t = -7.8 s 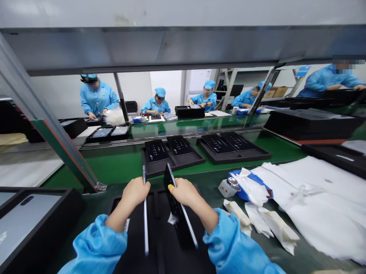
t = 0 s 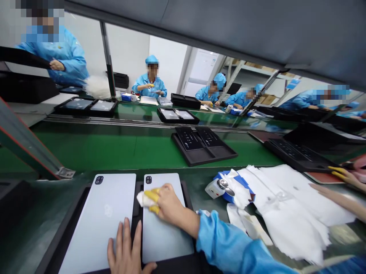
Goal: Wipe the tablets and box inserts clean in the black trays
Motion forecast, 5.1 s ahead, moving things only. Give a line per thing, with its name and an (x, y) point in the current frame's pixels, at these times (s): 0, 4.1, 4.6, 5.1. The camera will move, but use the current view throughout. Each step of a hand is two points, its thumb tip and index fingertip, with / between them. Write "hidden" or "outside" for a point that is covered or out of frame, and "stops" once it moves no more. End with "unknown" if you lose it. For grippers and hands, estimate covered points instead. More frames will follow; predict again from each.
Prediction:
folded white wiping cloth: (145, 199) (116, 179) (104, 175) (90, 210)
right hand: (151, 213)/(146, 199) (117, 186)/(121, 180) (104, 181)/(109, 175) (97, 218)/(97, 208)

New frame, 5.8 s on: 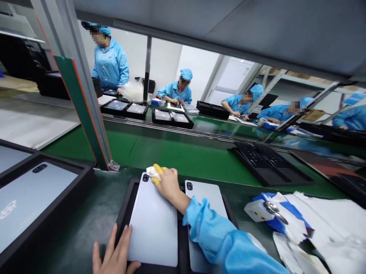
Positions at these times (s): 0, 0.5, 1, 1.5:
folded white wiping cloth: (153, 173) (164, 184) (157, 189) (148, 212)
right hand: (154, 177)/(157, 171) (165, 194)/(165, 180) (159, 202)/(159, 189) (150, 226)/(148, 208)

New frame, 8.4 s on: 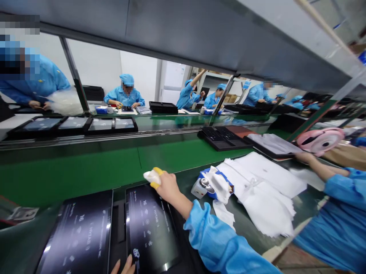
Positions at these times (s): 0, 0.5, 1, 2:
folded off-white wiping cloth: (152, 177) (127, 267) (126, 233) (154, 224)
right hand: (153, 185)/(155, 176) (136, 269)/(124, 250) (138, 242)/(128, 228) (161, 237)/(154, 221)

